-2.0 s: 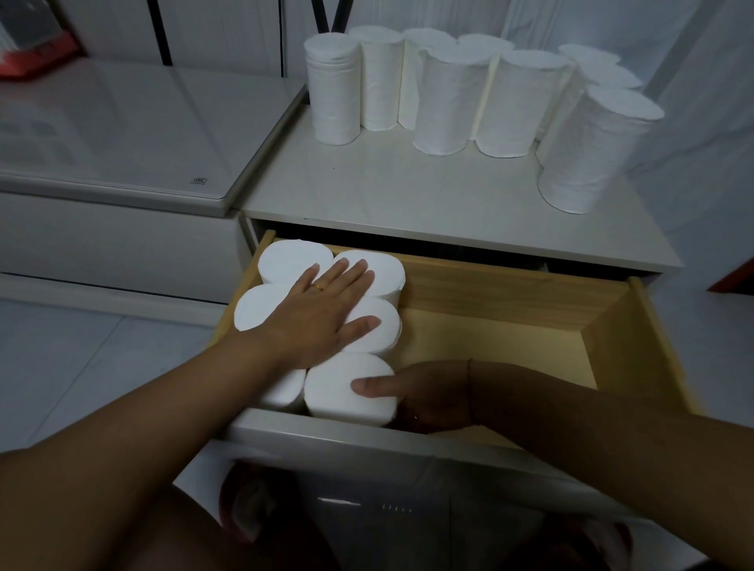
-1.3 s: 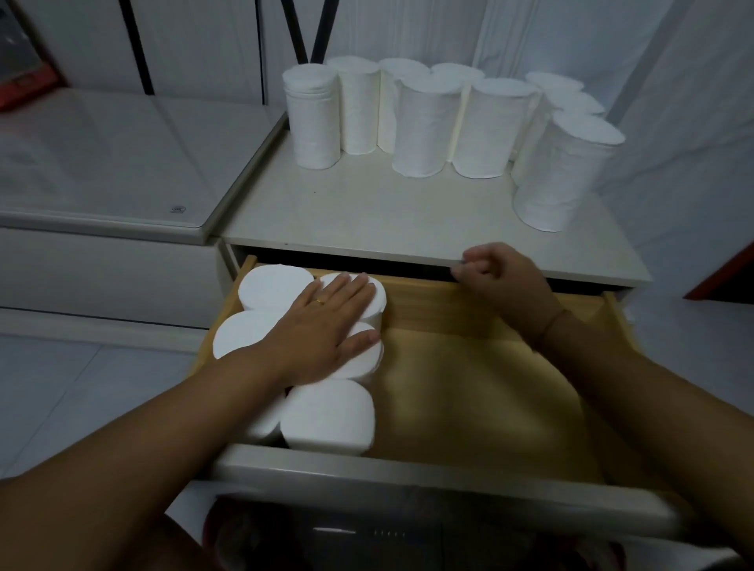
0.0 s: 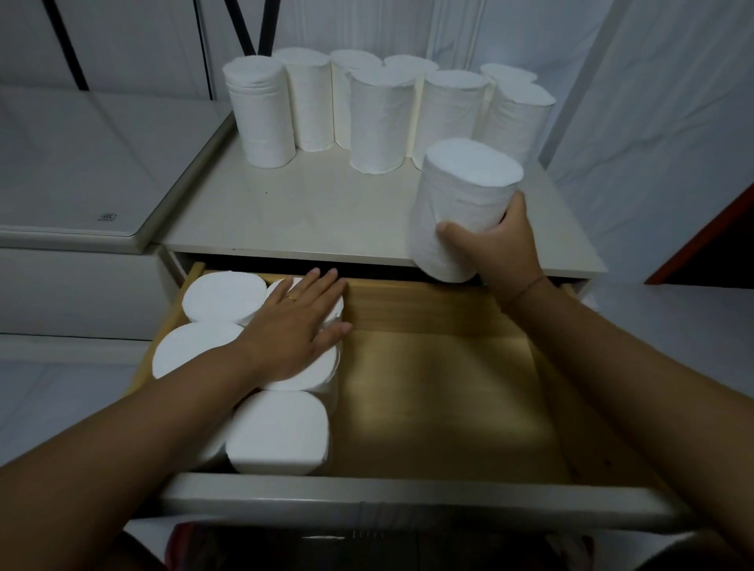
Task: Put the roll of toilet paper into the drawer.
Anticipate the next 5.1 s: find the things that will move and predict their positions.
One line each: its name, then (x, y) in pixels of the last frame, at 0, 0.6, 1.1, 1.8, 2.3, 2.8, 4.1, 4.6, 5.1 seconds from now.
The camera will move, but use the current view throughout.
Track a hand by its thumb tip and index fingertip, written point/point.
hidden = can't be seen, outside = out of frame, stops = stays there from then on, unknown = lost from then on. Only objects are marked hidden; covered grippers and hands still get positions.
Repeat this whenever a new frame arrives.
white toilet paper roll: (462, 210) (417, 323) (417, 331) (380, 324) (377, 321) (379, 314) stops
white toilet paper roll: (381, 120) (381, 120) (381, 120) (381, 120) (381, 120) (381, 120) (378, 119) (379, 119) (387, 142)
left hand: (347, 319)/(344, 272) (348, 344)/(344, 286) (345, 340)/(345, 287) (344, 340)/(345, 286) (345, 338)/(345, 285) (333, 288)/(332, 236) (317, 268)/(313, 225) (315, 275)/(313, 229) (322, 285)/(314, 234)
right hand: (441, 221)/(488, 183) (415, 349)/(430, 284) (418, 346)/(421, 305) (393, 303)/(396, 313) (389, 296)/(399, 299) (385, 167)/(421, 145) (356, 124)/(409, 106) (348, 108)/(416, 90) (356, 138)/(417, 107)

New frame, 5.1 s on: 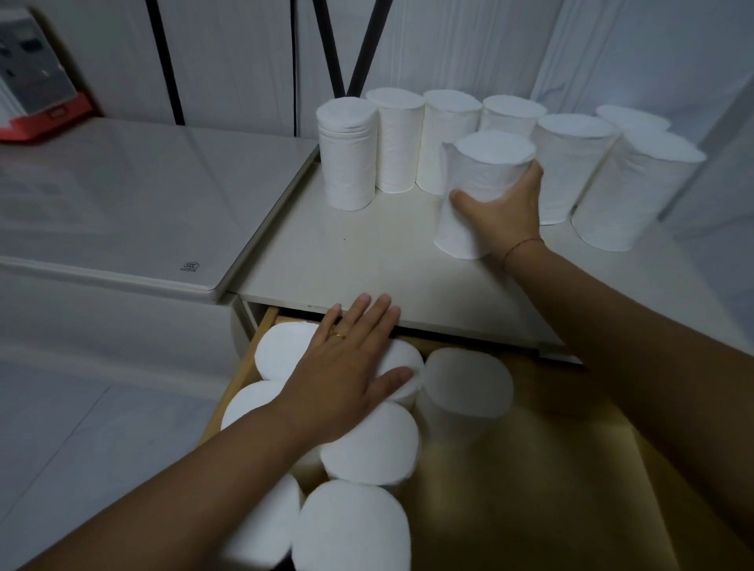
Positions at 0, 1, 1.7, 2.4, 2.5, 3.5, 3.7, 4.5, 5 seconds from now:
white toilet paper roll: (483, 194) (601, 419) (551, 453) (535, 464) (532, 469) (456, 478) (458, 482) (461, 475) (462, 483)
left hand: (408, 365)/(399, 299) (420, 441)/(416, 365) (421, 445)/(418, 366) (419, 447)/(414, 367) (419, 446)/(416, 367) (446, 494)/(439, 384) (450, 511)/(444, 389) (438, 481)/(446, 391) (448, 509)/(446, 392)
right hand: (450, 189)/(521, 156) (561, 440)/(627, 344) (526, 488)/(562, 392) (554, 440)/(530, 409) (549, 446)/(529, 415) (479, 453)/(478, 449) (484, 463)/(473, 454) (486, 471)/(488, 457) (482, 443)/(487, 391)

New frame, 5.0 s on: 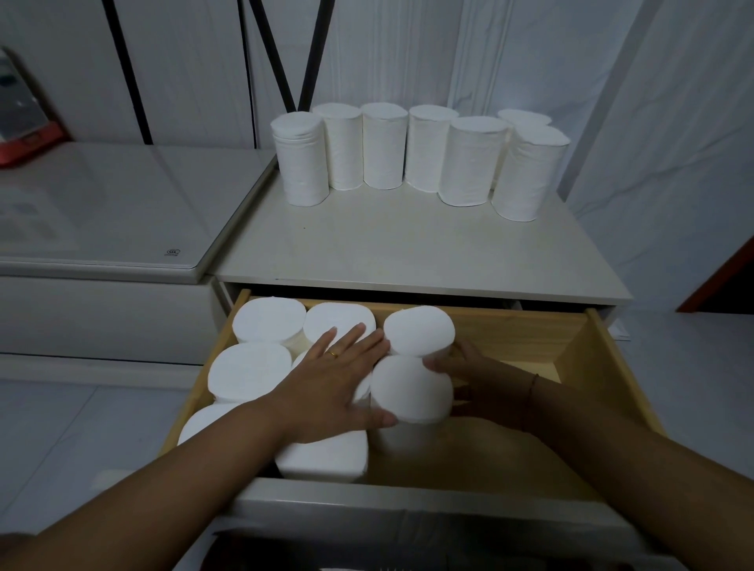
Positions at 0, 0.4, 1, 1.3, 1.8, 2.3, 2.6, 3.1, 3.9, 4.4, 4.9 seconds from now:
white toilet paper roll: (530, 173) (530, 173) (530, 173) (530, 173) (530, 173) (528, 169) (529, 171) (529, 182) (525, 279) (508, 363) (502, 383)
left hand: (395, 410)/(392, 332) (395, 403)/(386, 327) (393, 394)/(386, 326) (394, 395)/(387, 327) (400, 357)/(390, 295) (394, 332)/(387, 276) (395, 329)/(387, 275) (393, 335)/(387, 282) (397, 378)/(395, 323) stops
right hand: (421, 365)/(429, 335) (418, 393)/(416, 363) (419, 424)/(406, 372) (431, 415)/(421, 366) (479, 252)/(506, 220) (513, 164)/(581, 145) (510, 155)/(565, 145) (510, 173)/(559, 161) (510, 302)/(561, 243) (504, 386)/(515, 322) (521, 375)/(502, 340)

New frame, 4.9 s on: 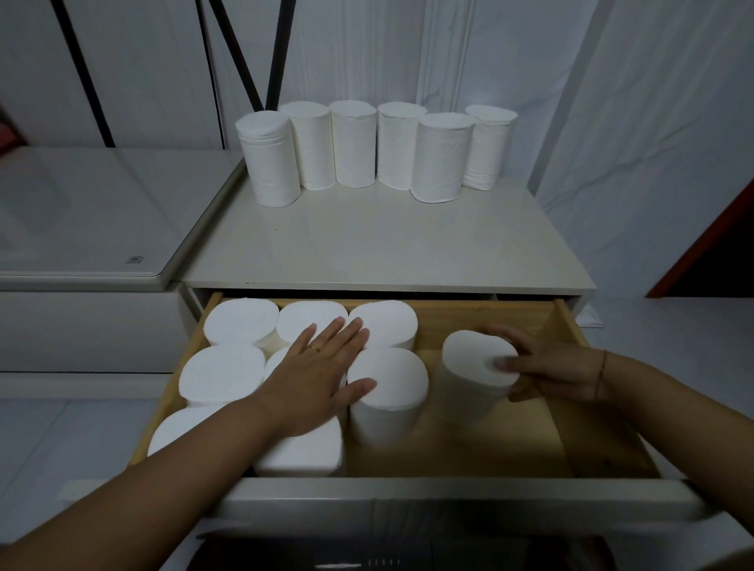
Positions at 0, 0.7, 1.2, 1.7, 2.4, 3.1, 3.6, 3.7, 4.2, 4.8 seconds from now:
white toilet paper roll: (474, 376) (459, 437) (418, 443) (388, 443) stops
white toilet paper roll: (441, 158) (441, 158) (441, 158) (441, 158) (441, 158) (438, 154) (430, 173) (431, 183) (466, 251) (465, 338)
left hand: (369, 377)/(368, 322) (368, 377)/(366, 322) (367, 377)/(366, 323) (367, 376)/(365, 322) (367, 327)/(360, 273) (358, 304)/(351, 257) (362, 316)/(357, 267) (366, 324)/(362, 272) (380, 370)/(377, 315) (380, 372)/(375, 319)
right hand: (490, 367)/(473, 333) (450, 421)/(433, 410) (434, 426)/(428, 434) (406, 412)/(406, 419) (427, 200)/(472, 171) (417, 134)/(476, 107) (413, 153)/(456, 123) (414, 165)/(457, 132) (447, 247)/(494, 194) (447, 332)/(484, 294)

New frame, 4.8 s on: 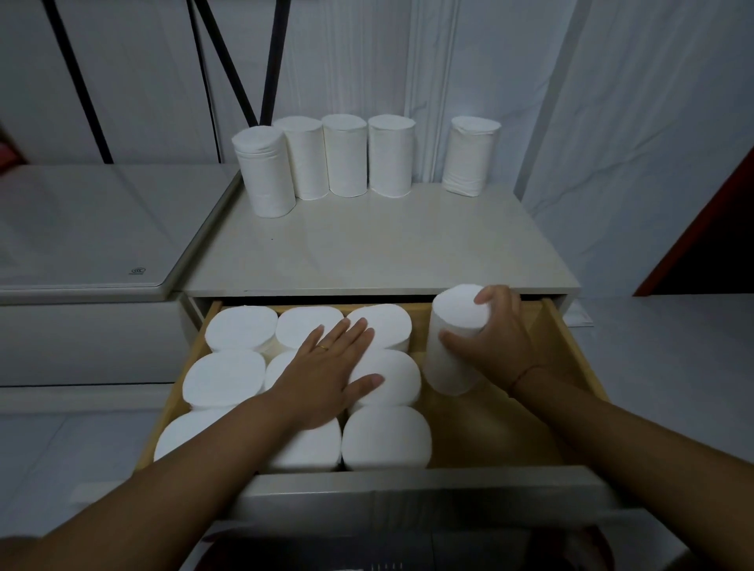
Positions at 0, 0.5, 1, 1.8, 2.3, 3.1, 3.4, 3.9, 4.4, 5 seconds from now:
white toilet paper roll: (458, 338) (446, 345) (438, 342) (442, 331) stops
white toilet paper roll: (470, 157) (470, 157) (470, 157) (470, 157) (470, 157) (469, 157) (457, 178) (462, 249) (484, 338) (462, 407)
left hand: (378, 373)/(372, 323) (377, 373)/(372, 322) (377, 373)/(373, 322) (379, 350)/(373, 300) (405, 305)/(402, 260) (436, 286)/(434, 251) (433, 293)/(432, 254) (421, 367)/(416, 315) (420, 392)/(410, 333) (421, 390)/(410, 331)
right hand: (441, 333)/(475, 295) (437, 367)/(457, 300) (437, 371)/(438, 303) (434, 275)/(454, 259) (449, 182)/(495, 156) (451, 155)/(487, 142) (443, 182)/(475, 157) (453, 263)/(471, 209) (487, 373)/(484, 294) (477, 437)/(461, 368)

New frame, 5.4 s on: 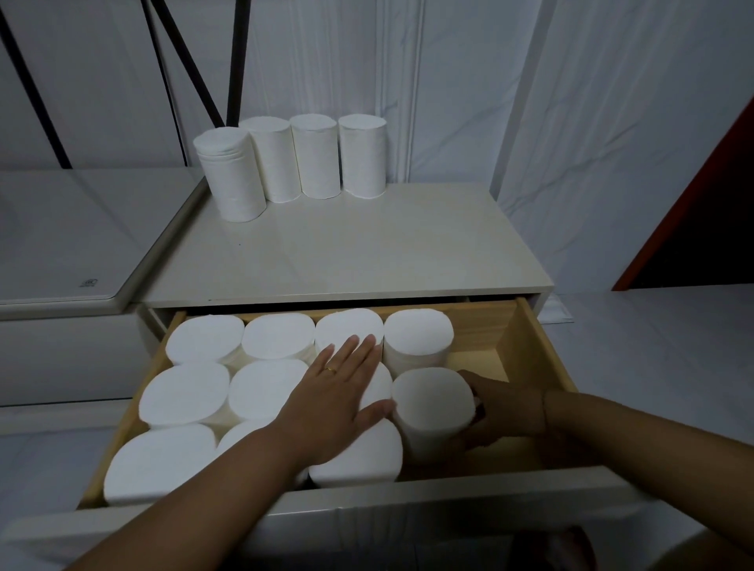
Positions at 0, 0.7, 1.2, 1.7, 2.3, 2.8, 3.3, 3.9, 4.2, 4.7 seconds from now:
white toilet paper roll: (432, 412) (430, 402) (426, 393) (422, 390) (431, 390) stops
white toilet paper roll: (363, 157) (363, 157) (363, 157) (363, 157) (363, 157) (363, 157) (364, 155) (381, 185) (408, 223) (491, 289)
left hand: (390, 398)/(380, 337) (399, 406)/(381, 336) (401, 389)/(386, 329) (388, 385)/(373, 328) (352, 338)/(338, 281) (339, 315)/(326, 264) (351, 298)/(338, 270) (365, 335)/(351, 282) (369, 367)/(358, 306) (388, 408)/(378, 344)
right hand: (451, 441)/(431, 378) (433, 381)/(440, 382) (441, 380)/(446, 381) (423, 410)/(424, 348) (385, 255)/(402, 224) (349, 161)/(389, 136) (346, 140)/(383, 121) (368, 175)/(399, 143) (397, 217)/(424, 173) (480, 289)/(516, 231)

